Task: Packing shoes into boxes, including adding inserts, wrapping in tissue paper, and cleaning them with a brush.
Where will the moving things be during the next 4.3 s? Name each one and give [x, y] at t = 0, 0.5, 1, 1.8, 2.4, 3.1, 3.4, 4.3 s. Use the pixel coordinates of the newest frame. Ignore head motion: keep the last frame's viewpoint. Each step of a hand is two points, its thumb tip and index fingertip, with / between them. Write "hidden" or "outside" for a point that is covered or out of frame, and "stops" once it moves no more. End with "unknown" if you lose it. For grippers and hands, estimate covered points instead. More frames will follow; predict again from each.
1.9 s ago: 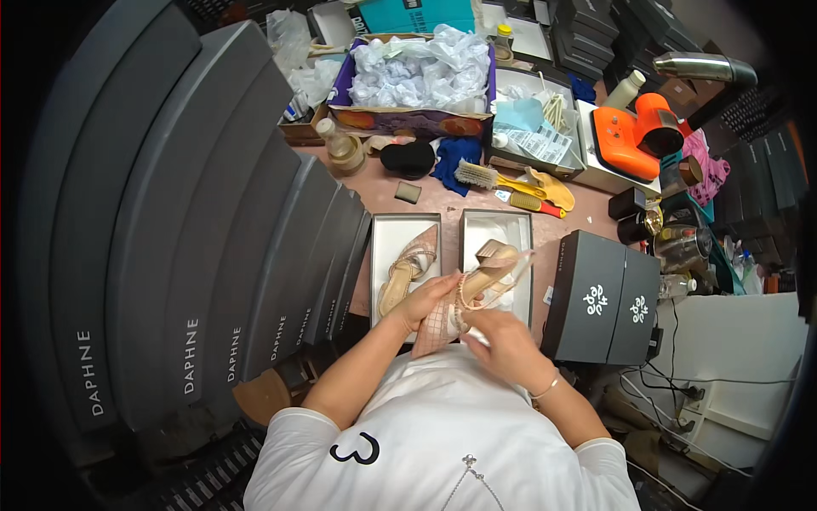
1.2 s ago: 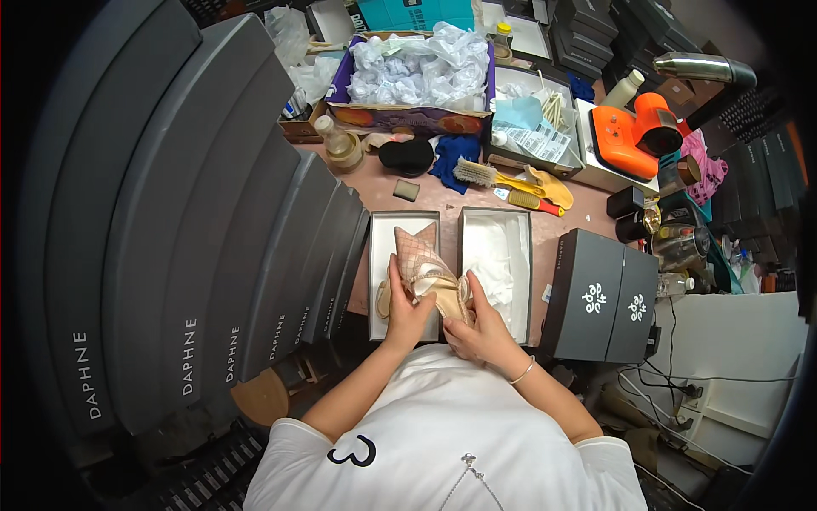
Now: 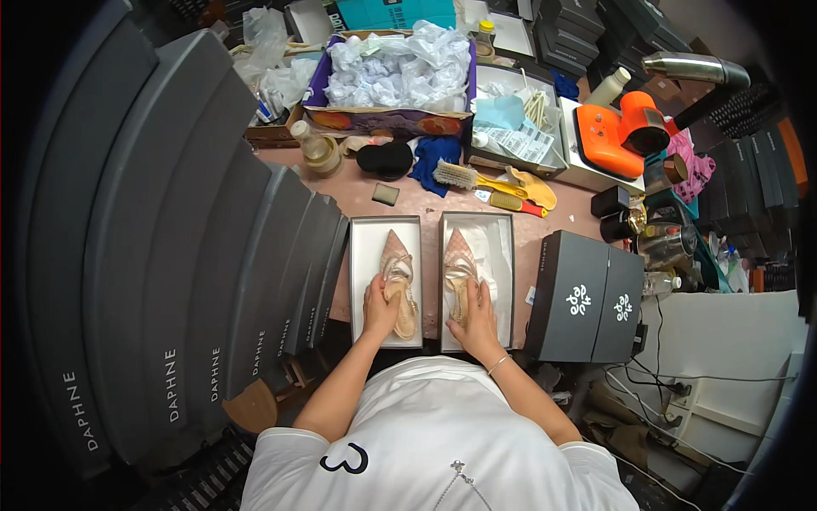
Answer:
pink pointed slingback shoe: [458, 276] [497, 275] [475, 296] [451, 254] stops
pink pointed slingback shoe: [398, 281] [397, 283] [426, 304] [402, 321] [424, 337] [455, 344] [438, 337] [417, 338]
white and yellow wiping cloth: [534, 188] [534, 188] [534, 188] [534, 188] [538, 167] [468, 264] [457, 274] [444, 286]
left hand: [396, 294]/[379, 273] [391, 295]/[401, 293] [431, 319]/[450, 334] [376, 258]/[403, 254] [388, 300]/[420, 286] [423, 298]/[450, 280] [407, 294]/[440, 277] [395, 293]/[424, 273]
right hand: [451, 323]/[473, 280] [508, 326]/[501, 291] [501, 342]/[484, 319] [411, 295]/[409, 269] [542, 168]/[539, 160] [469, 268]/[458, 240] [460, 289]/[454, 260] [435, 280]/[437, 272]

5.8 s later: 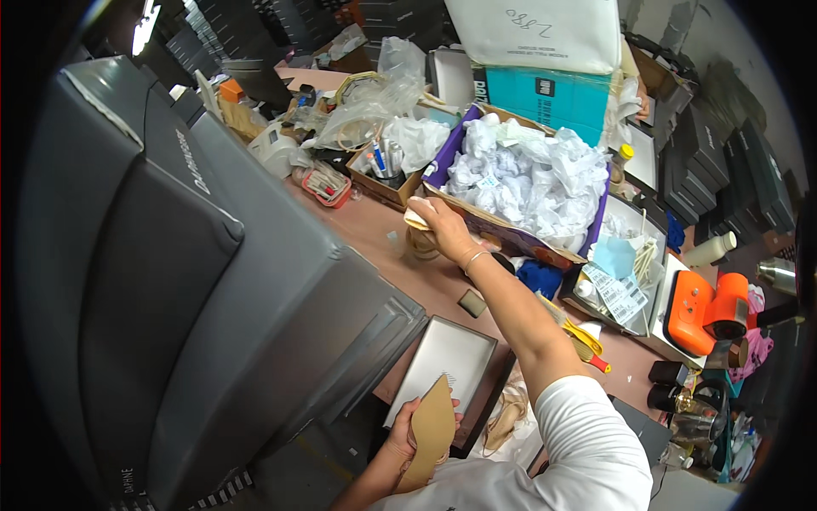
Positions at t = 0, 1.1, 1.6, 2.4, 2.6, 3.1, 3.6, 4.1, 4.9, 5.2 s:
pink pointed slingback shoe: [429, 432] [428, 431] [434, 429] [429, 450] [426, 456] [423, 457] [425, 447] [427, 443] [418, 454] [421, 452]
white and yellow wiping cloth: [416, 217] [413, 223] [467, 428] [461, 465] [469, 445] [463, 472] [457, 495] [451, 498] [470, 454] [477, 436]
left hand: [415, 398]/[449, 391] [415, 396]/[440, 391] [423, 391]/[449, 385] [428, 417]/[457, 413] [427, 421]/[457, 417] [424, 419]/[452, 407] [429, 421]/[461, 421] [434, 420]/[464, 422] [429, 421]/[458, 410] [430, 417]/[458, 405]
right hand: [425, 226]/[414, 201] [422, 231]/[411, 204] [479, 425]/[474, 409] [448, 446]/[456, 446] [452, 429]/[458, 429] [441, 438]/[443, 431] [445, 483]/[455, 481] [443, 480]/[446, 478] [438, 449]/[442, 444] [429, 474]/[440, 470]

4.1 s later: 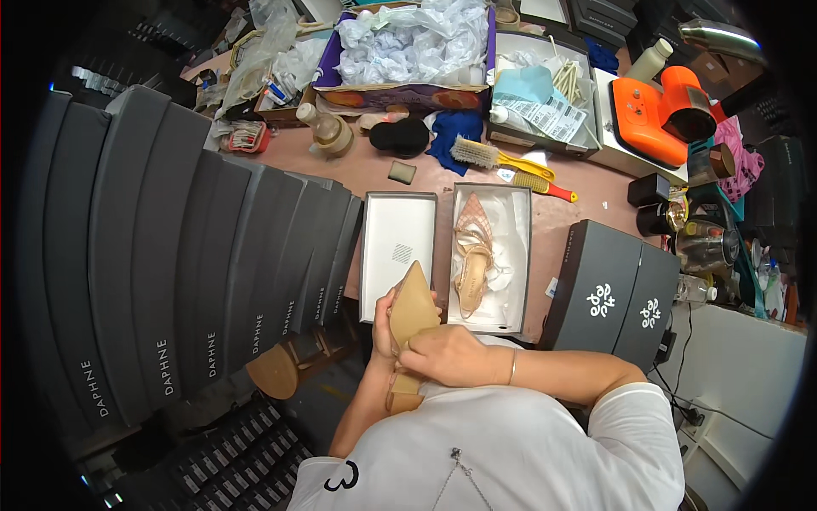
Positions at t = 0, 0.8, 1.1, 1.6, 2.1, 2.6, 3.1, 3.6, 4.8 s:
pink pointed slingback shoe: [472, 254] [472, 254] [472, 254] [472, 254] [472, 254] [472, 254] [472, 234] [471, 318] [403, 290]
pink pointed slingback shoe: [411, 330] [407, 344] [409, 341] [409, 341] [407, 333] [397, 305] [392, 246] stops
white and yellow wiping cloth: [402, 358] [398, 292] [396, 267] [407, 308] [418, 347] [449, 269] [537, 260] [495, 217] [370, 138]
left hand: [388, 290]/[422, 284] [383, 292]/[412, 274] [384, 288]/[411, 268] [390, 288]/[420, 275] [395, 286]/[425, 273] [394, 253]/[410, 241] [485, 288]/[488, 257] [450, 342]/[472, 297] [376, 255]/[416, 248]
right hand: [413, 351]/[415, 348] [391, 314]/[395, 307] [395, 347]/[404, 338] [402, 355]/[412, 346] [426, 363]/[432, 357] [456, 274]/[464, 270] [543, 222]/[530, 237] [485, 183]/[481, 190] [367, 146]/[367, 138]

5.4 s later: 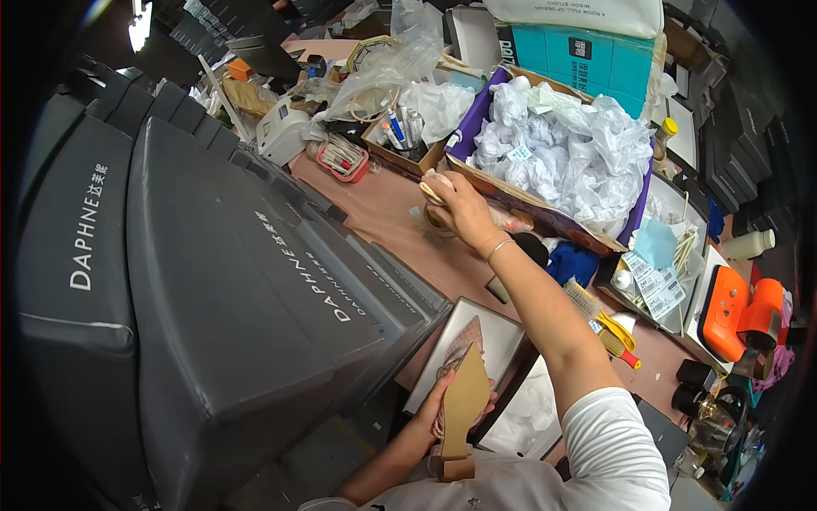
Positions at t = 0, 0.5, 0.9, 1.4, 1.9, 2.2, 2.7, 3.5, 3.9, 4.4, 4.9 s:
pink pointed slingback shoe: [463, 406] [460, 411] [463, 409] [446, 428] [472, 469] [469, 467] [471, 472] [471, 457] [470, 469] [480, 470] [471, 472]
white and yellow wiping cloth: [434, 189] [526, 191] [484, 185] [500, 369] [502, 416] [490, 425] [497, 450] [456, 470] [503, 415] [520, 441] [491, 431]
small clear bottle with white cap: [439, 211] [476, 191] [457, 197] [442, 203] stops
left hand: [450, 368]/[486, 374] [448, 374]/[480, 374] [453, 371]/[483, 370] [441, 383]/[475, 385] [467, 422]/[495, 431] [461, 414]/[492, 418] [473, 417]/[506, 424] [459, 414]/[494, 415] [461, 417]/[503, 422] [477, 421]/[518, 423] [472, 421]/[509, 423]
right hand: [433, 207]/[428, 180] [512, 188]/[524, 172] [473, 196]/[483, 174] [494, 370]/[495, 355] [487, 437]/[500, 436] [451, 487]/[465, 484] [489, 466]/[500, 466] [457, 476]/[466, 468] [480, 456]/[493, 452] [492, 479]/[504, 475] [471, 472]/[484, 470]

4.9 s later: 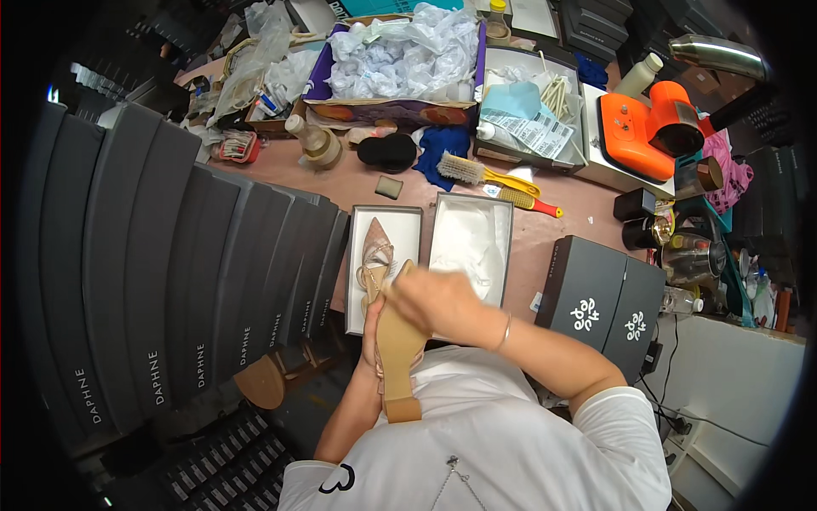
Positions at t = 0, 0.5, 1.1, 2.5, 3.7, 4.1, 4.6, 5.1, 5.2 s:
pink pointed slingback shoe: [398, 345] [384, 339] [414, 290] [434, 240] stops
pink pointed slingback shoe: [375, 261] [375, 261] [375, 261] [412, 312] [429, 335] [414, 334] [412, 324] [407, 330] [413, 336]
white and yellow wiping cloth: [392, 289] [454, 302] [493, 258] [419, 269] [433, 259] [406, 350] [385, 341] [394, 326] [405, 301]
left hand: [379, 293]/[419, 286] [371, 291]/[415, 277] [390, 249]/[405, 238] [403, 355]/[429, 329] [397, 292]/[423, 279] [388, 297]/[412, 287] [383, 300]/[407, 285] [380, 299]/[409, 290] [384, 298]/[412, 293]
right hand: [394, 341]/[406, 335] [432, 308]/[437, 299] [490, 226]/[479, 237] [420, 279]/[427, 273] [426, 296]/[439, 292] [415, 339]/[427, 332] [391, 327]/[404, 318] [399, 348]/[413, 340] [405, 318]/[420, 312]

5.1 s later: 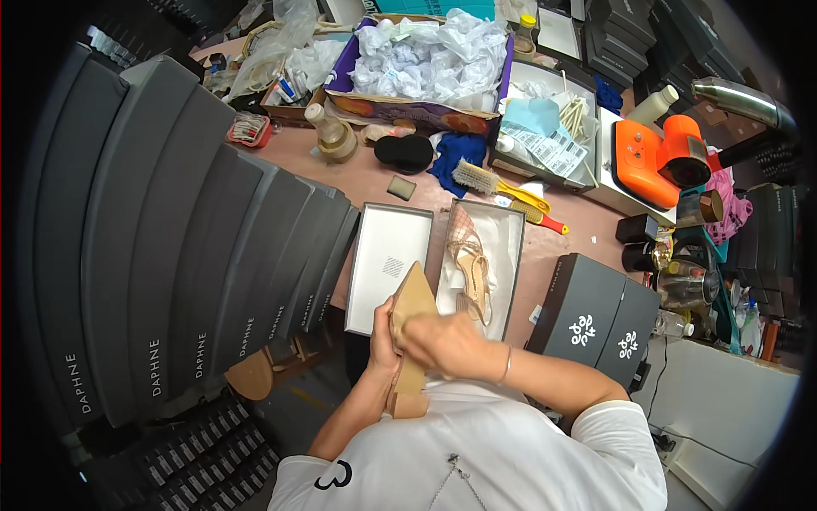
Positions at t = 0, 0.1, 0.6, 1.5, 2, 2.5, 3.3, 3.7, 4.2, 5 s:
pink pointed slingback shoe: [468, 259] [468, 259] [468, 259] [466, 255] [483, 265] [480, 286] [599, 308] [597, 325] stops
pink pointed slingback shoe: [411, 332] [417, 338] [413, 334] [399, 265] [394, 259] [427, 297] [433, 283] [389, 257] [385, 265] [385, 265]
white and yellow wiping cloth: [401, 327] [414, 303] [416, 356] [503, 174] stops
white tissue paper sheet: [495, 271] [495, 271] [495, 271] [495, 271] [495, 271] [495, 271] [495, 271] [495, 271] [462, 318] [370, 403]
left hand: [388, 298]/[417, 293] [393, 298]/[420, 295] [389, 295]/[423, 292] [371, 292]/[349, 281] [381, 286]/[388, 279] [405, 330]/[426, 325] [401, 312]/[423, 320] [383, 286]/[368, 266] [447, 263]/[463, 260] [363, 389]/[349, 358]
right hand: [408, 350]/[422, 343] [416, 320]/[431, 315] [429, 334]/[442, 329] [462, 306]/[481, 264] [501, 305]/[495, 274] [504, 329]/[486, 301] [580, 359]/[599, 330] [476, 299]/[482, 269] [505, 260]/[502, 248] [390, 374]/[385, 374]

